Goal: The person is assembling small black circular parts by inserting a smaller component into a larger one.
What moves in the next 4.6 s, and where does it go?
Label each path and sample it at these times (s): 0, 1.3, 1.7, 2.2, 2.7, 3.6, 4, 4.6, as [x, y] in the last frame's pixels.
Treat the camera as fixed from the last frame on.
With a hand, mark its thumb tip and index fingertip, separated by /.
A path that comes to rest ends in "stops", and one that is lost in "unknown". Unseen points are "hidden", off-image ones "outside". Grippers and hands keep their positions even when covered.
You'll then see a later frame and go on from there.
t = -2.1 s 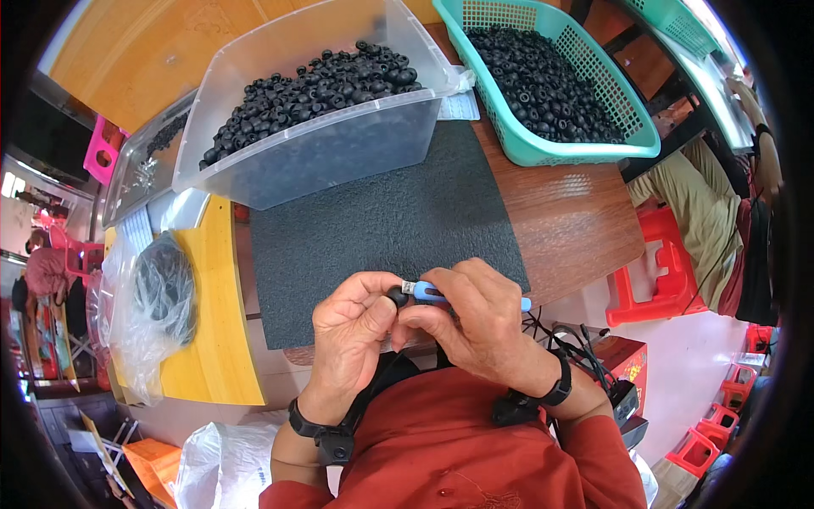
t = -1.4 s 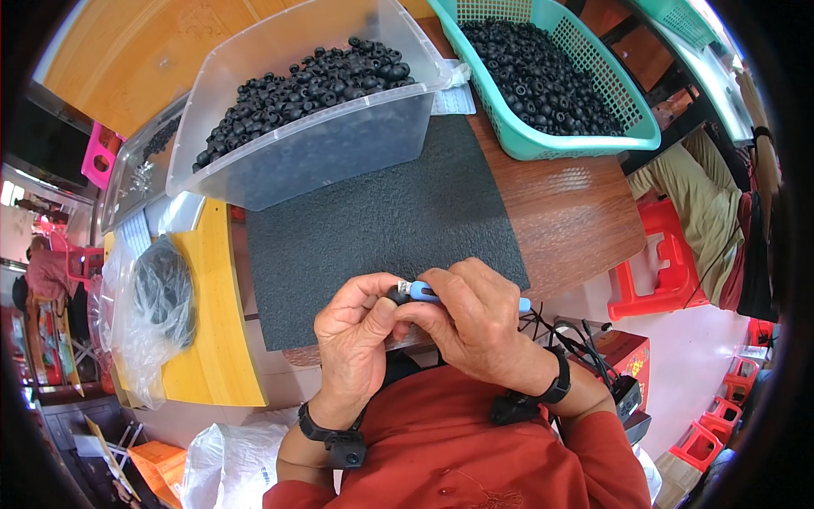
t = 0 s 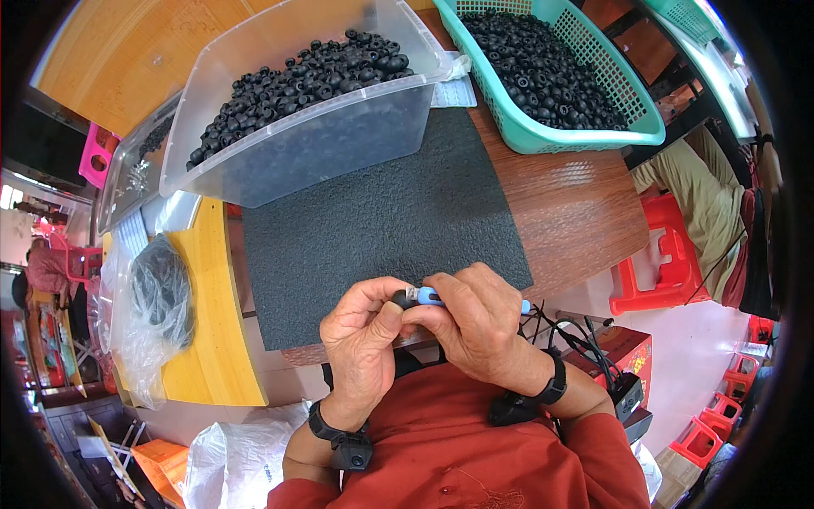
blue utility knife: [432, 296] [435, 298] [436, 300] [447, 292] [439, 299] [456, 280] stops
left hand: [397, 308]/[401, 285] [394, 305]/[406, 292] [397, 302]/[413, 295] [401, 307]/[407, 291] [396, 293]/[402, 278] [329, 41]/[331, 30] [305, 77]/[315, 70] [286, 98]/[288, 83]
right hand: [410, 310]/[434, 289] [412, 316]/[438, 291] [414, 315]/[441, 293] [421, 311]/[447, 285] [424, 308]/[443, 289] [439, 288]/[459, 282] stops

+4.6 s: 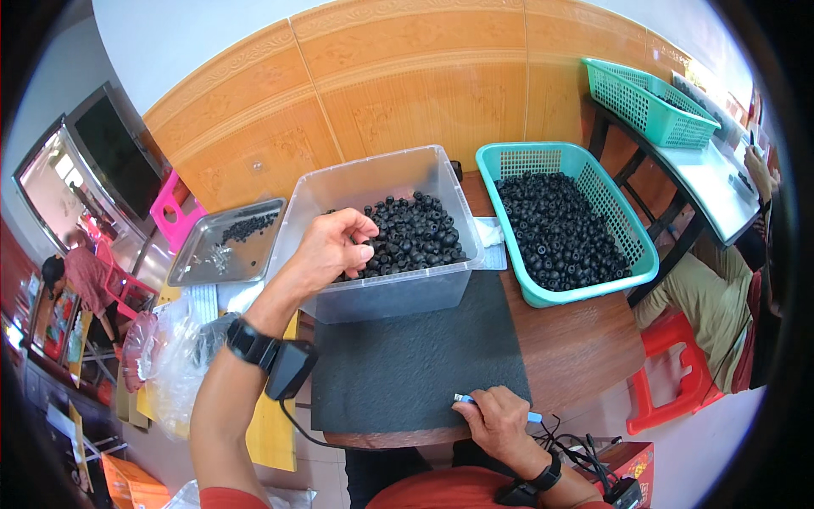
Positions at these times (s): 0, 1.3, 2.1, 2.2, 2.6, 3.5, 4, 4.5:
blue utility knife: [469, 400] [458, 405] [449, 412] [449, 412] [449, 412] [463, 403] stops
small black round part: [370, 243] [424, 403] [429, 413] [429, 413] [430, 414] [540, 271] hidden hidden
left hand: [372, 254]/[373, 242] [422, 416]/[427, 391] [427, 420]/[429, 403] [427, 420]/[430, 403] [430, 419]/[430, 406] [538, 284]/[534, 264] [383, 225]/[393, 214] [360, 246]/[368, 236]
right hand: [457, 405]/[472, 401] [439, 415]/[457, 396] [432, 421]/[451, 405] [432, 421]/[452, 404] [437, 420]/[456, 407] [456, 408]/[470, 408] stops

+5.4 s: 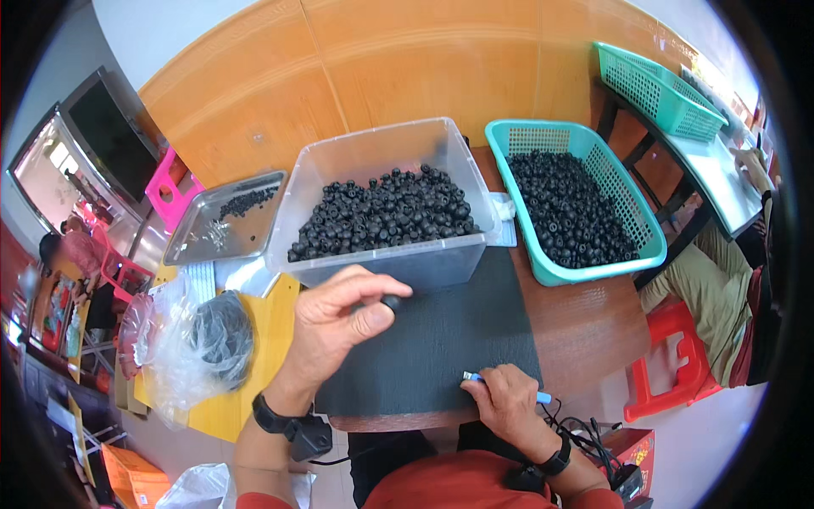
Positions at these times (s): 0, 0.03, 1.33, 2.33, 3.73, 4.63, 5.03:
small black round part: [390, 303] [398, 313] [440, 381] [448, 378] hidden hidden hidden
small black round part: hidden hidden hidden hidden hidden [393, 228] [414, 346]
left hand: [398, 316]/[402, 293] [404, 326]/[409, 303] [439, 391]/[441, 369] [449, 387]/[448, 368] [396, 223]/[403, 215] [392, 241]/[397, 212] [408, 352]/[420, 325]
right hand: [467, 386]/[483, 383] [467, 385]/[484, 382] [443, 392]/[465, 371] [463, 382]/[478, 372] [467, 377]/[482, 372] stops

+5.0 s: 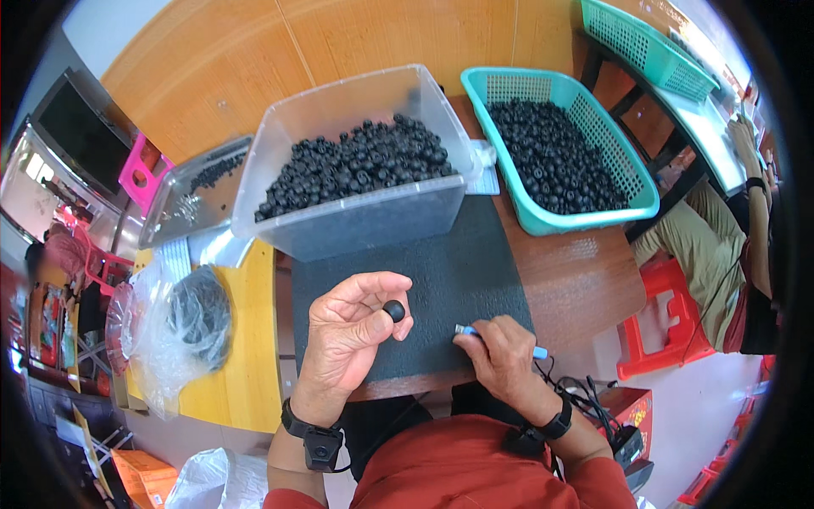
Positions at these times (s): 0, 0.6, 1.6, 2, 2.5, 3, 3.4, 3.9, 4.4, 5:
blue utility knife: [472, 331] [461, 347] [453, 355] [471, 342] [461, 341] [469, 337] stops
small black round part: [393, 310] [425, 354] [432, 354] [435, 349] [472, 291] hidden hidden hidden hidden hidden
small black round part: hidden hidden hidden hidden hidden hidden hidden hidden [378, 235] [404, 324]
left hand: [386, 318]/[399, 287] [424, 364]/[429, 339] [429, 362]/[437, 346] [435, 357]/[438, 337] [472, 292]/[472, 277] [488, 173]/[490, 151] [351, 172]/[351, 155] [354, 176]/[353, 163] [368, 220]/[381, 223] [390, 316]/[414, 311]
right hand: [459, 339]/[475, 333] [435, 366]/[457, 339] [438, 363]/[460, 346] [454, 352]/[473, 339] stops

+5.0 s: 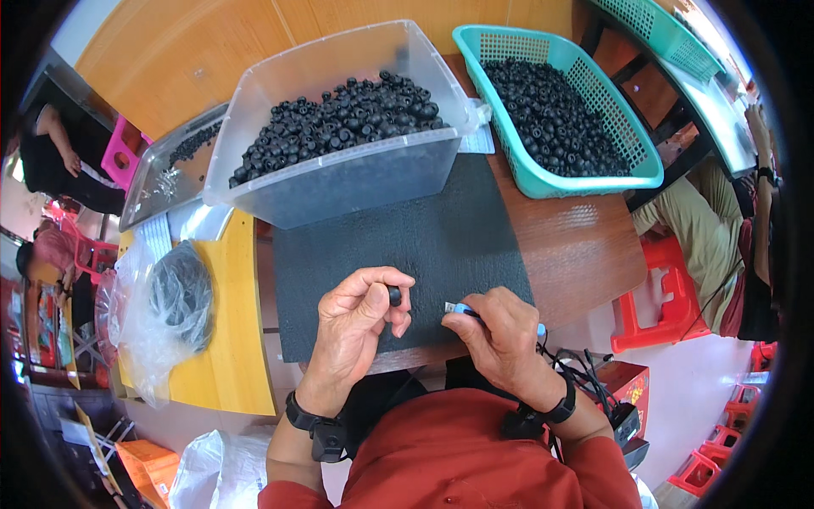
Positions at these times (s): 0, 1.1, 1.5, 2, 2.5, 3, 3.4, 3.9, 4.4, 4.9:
blue utility knife: [464, 309] [445, 324] stops
small black round part: [393, 295] [420, 327] stops
left hand: [378, 286]/[403, 281] [417, 332]/[422, 315] [419, 339]/[423, 321] [426, 341]/[421, 321] [423, 345]/[423, 322] unknown
right hand: [447, 320]/[467, 311] [422, 342]/[447, 316] [424, 344]/[448, 321] [425, 347]/[453, 317] [427, 344]/[449, 322] [423, 350]/[449, 322] [423, 353]/[450, 323] [429, 339]/[451, 322] stops

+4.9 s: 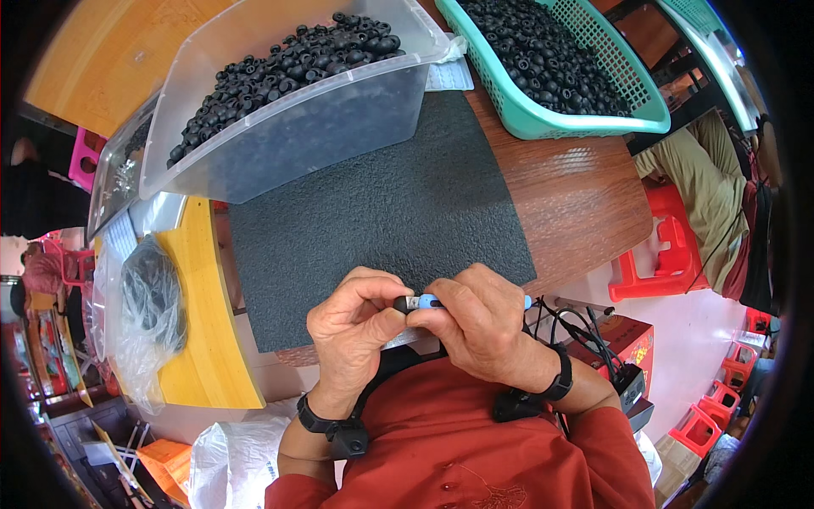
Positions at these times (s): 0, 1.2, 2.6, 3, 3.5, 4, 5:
left hand: [413, 316]/[399, 290] [389, 316]/[402, 296] [409, 319]/[402, 293] [412, 317]/[400, 288] [411, 317]/[399, 292] [413, 321]/[398, 292] [416, 323]/[398, 294]

